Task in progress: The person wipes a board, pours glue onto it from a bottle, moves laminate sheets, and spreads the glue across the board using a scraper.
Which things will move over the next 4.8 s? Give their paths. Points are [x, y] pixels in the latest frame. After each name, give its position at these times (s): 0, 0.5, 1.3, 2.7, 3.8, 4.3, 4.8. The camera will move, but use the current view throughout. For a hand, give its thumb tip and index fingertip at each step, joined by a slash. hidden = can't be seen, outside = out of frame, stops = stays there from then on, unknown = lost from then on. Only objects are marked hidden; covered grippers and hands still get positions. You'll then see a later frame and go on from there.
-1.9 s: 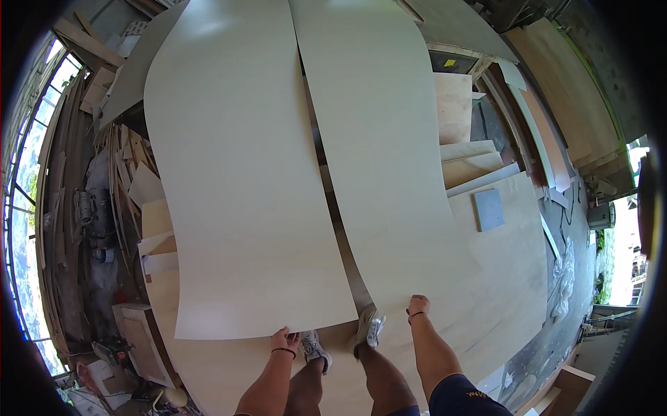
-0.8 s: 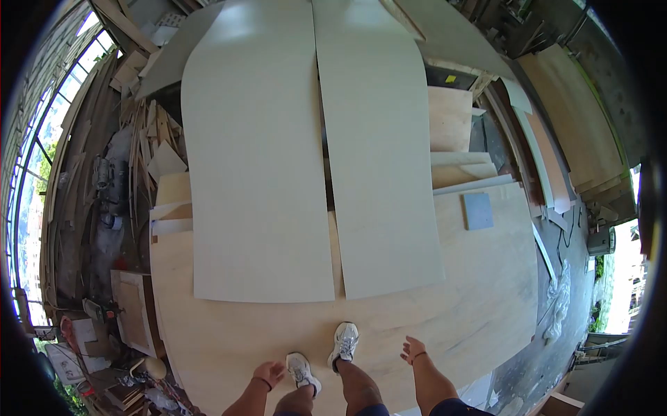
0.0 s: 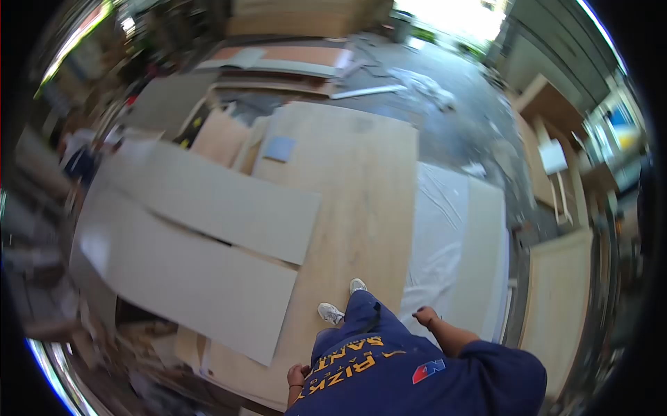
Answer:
white rounded glue scraper: hidden hidden hidden [597, 296] [598, 289] [604, 281] [607, 273]
left hand: [300, 364]/[301, 363] [330, 329]/[326, 332] [441, 281]/[434, 281] [568, 300]/[565, 300] [591, 287]/[591, 285] [591, 282]/[591, 280] [588, 269]/[590, 265]
right hand: [411, 315]/[416, 313] [427, 372]/[428, 373] [438, 384]/[436, 386] [563, 336]/[561, 337] [589, 297]/[594, 295] [597, 293]/[598, 288] [603, 281]/[603, 281]

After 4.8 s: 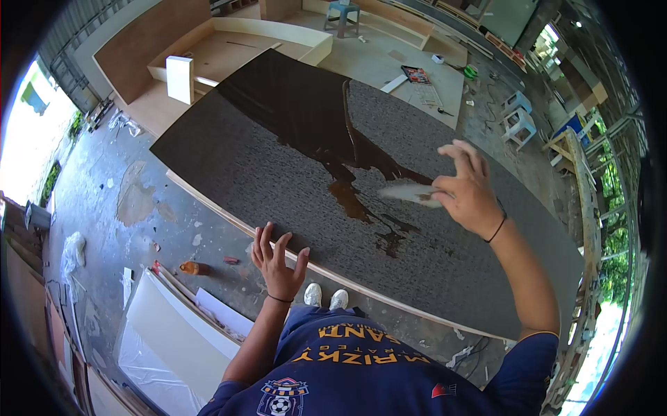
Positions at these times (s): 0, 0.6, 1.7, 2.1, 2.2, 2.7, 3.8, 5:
white rounded glue scraper: [411, 193] [333, 168] [373, 112] [361, 105] [371, 89] [395, 131] [445, 117] [506, 180]
left hand: [303, 252]/[289, 237] [292, 247]/[281, 234] [288, 249]/[280, 238] [288, 247]/[280, 239] [288, 246]/[279, 239] [288, 247]/[280, 239] [287, 240]/[280, 233] [293, 235]/[282, 232]
right hand: [443, 188]/[441, 187] [357, 189]/[359, 166] [387, 138]/[399, 121] [375, 127]/[387, 110] [381, 102]/[392, 86] [414, 159]/[422, 142] [444, 125]/[452, 111] [493, 194]/[503, 182]

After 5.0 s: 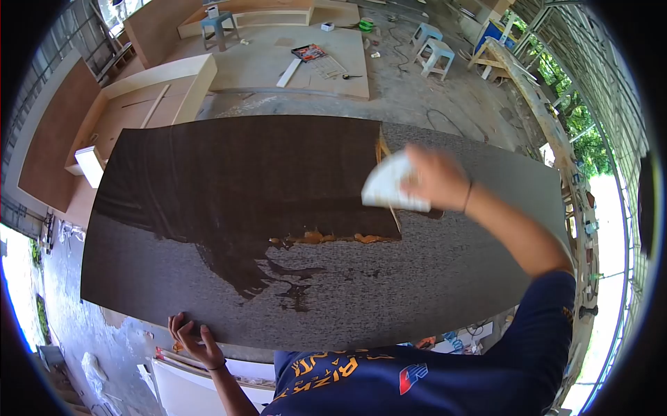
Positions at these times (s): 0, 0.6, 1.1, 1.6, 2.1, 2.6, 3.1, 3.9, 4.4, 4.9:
white rounded glue scraper: [394, 184] [392, 85] [324, 196] [396, 195] [261, 227] [116, 227] [77, 240] [83, 315] [126, 278] [111, 273]
left hand: [202, 327]/[193, 326] [202, 323]/[178, 328] [182, 330]/[188, 334] [112, 310]/[118, 311] [112, 305]/[119, 311] [114, 306]/[120, 311] [114, 305]/[122, 310] [150, 318]/[151, 314] [158, 322]/[166, 329] [166, 324]/[174, 332]
right hand: [402, 184]/[411, 161] [397, 88]/[409, 65] [335, 186]/[335, 154] [420, 190]/[412, 168] [253, 220]/[260, 209] [108, 223]/[115, 215] [71, 235]/[72, 224] [91, 322]/[85, 312] [135, 289]/[123, 272] [115, 282]/[117, 273]

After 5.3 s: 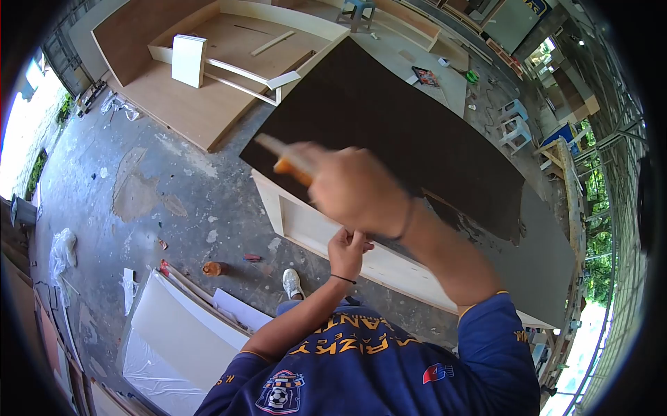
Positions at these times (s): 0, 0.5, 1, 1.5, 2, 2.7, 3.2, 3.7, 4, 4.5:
white rounded glue scraper: [287, 156] [347, 175] [466, 192] [336, 279] [449, 197] [485, 214] [499, 237] [452, 315] [525, 237] [506, 299]
left hand: [360, 225]/[360, 232] [418, 255]/[415, 263] [432, 261]/[428, 270] [446, 270]/[438, 267] [463, 275]/[456, 285] [476, 282]/[470, 289] [484, 286]/[478, 294] [496, 294]/[489, 301] [503, 297]/[496, 304] [510, 302]/[504, 306]
right hand: [323, 182]/[309, 163] [361, 193]/[357, 185] [465, 187]/[460, 180] [367, 276]/[347, 266] [456, 206]/[448, 196] [488, 220]/[482, 207] [506, 247]/[500, 234] [471, 302]/[463, 295] [524, 234]/[521, 225] [513, 300]/[509, 292]

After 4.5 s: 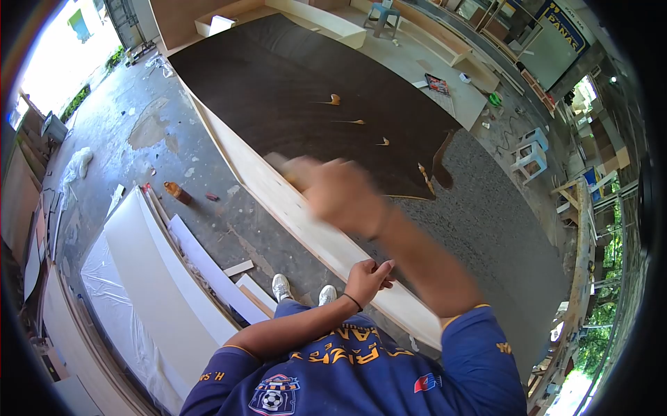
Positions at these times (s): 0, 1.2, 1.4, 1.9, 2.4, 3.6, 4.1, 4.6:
white rounded glue scraper: [287, 168] [463, 232] [353, 117] [358, 132] [486, 224] [483, 245] [454, 123] [480, 204]
left hand: [392, 263]/[387, 270] [409, 277]/[399, 294] [407, 277]/[396, 295] [407, 279]/[397, 297] [423, 290]/[415, 302] [411, 288]/[403, 303] stops
right hand: [314, 186]/[307, 172] [482, 234]/[464, 225] [384, 120]/[363, 113] [384, 125]/[365, 128] [504, 234]/[491, 227] [490, 239]/[492, 225] [461, 125]/[468, 112] [489, 199]/[495, 184]

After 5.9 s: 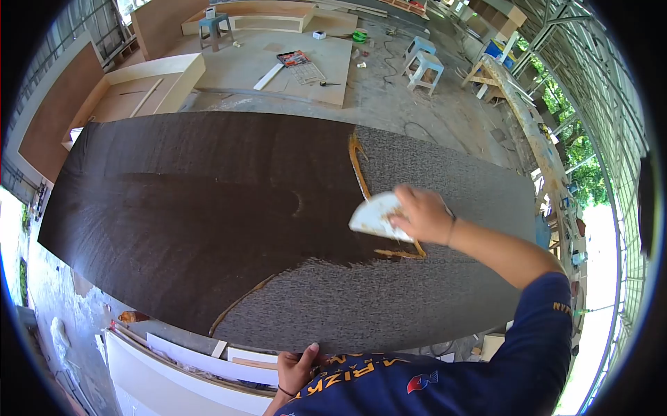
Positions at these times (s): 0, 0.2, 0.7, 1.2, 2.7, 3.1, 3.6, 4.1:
white rounded glue scraper: [381, 217] [358, 144] [415, 224] [413, 235] [426, 167] [467, 160] [479, 273] [452, 125]
left hand: [314, 345]/[322, 356] [314, 345]/[323, 357] [339, 347]/[342, 359] [350, 346]/[357, 356] [380, 342]/[383, 355] [406, 337]/[406, 351] [419, 335]/[421, 345] [417, 336]/[421, 345]
right hand: [394, 217]/[399, 195] [366, 143]/[372, 123] [424, 219]/[424, 193] [422, 235]/[428, 215] [432, 166]/[437, 148] [475, 168]/[479, 146] [485, 264]/[490, 248] [458, 126]/[462, 113]

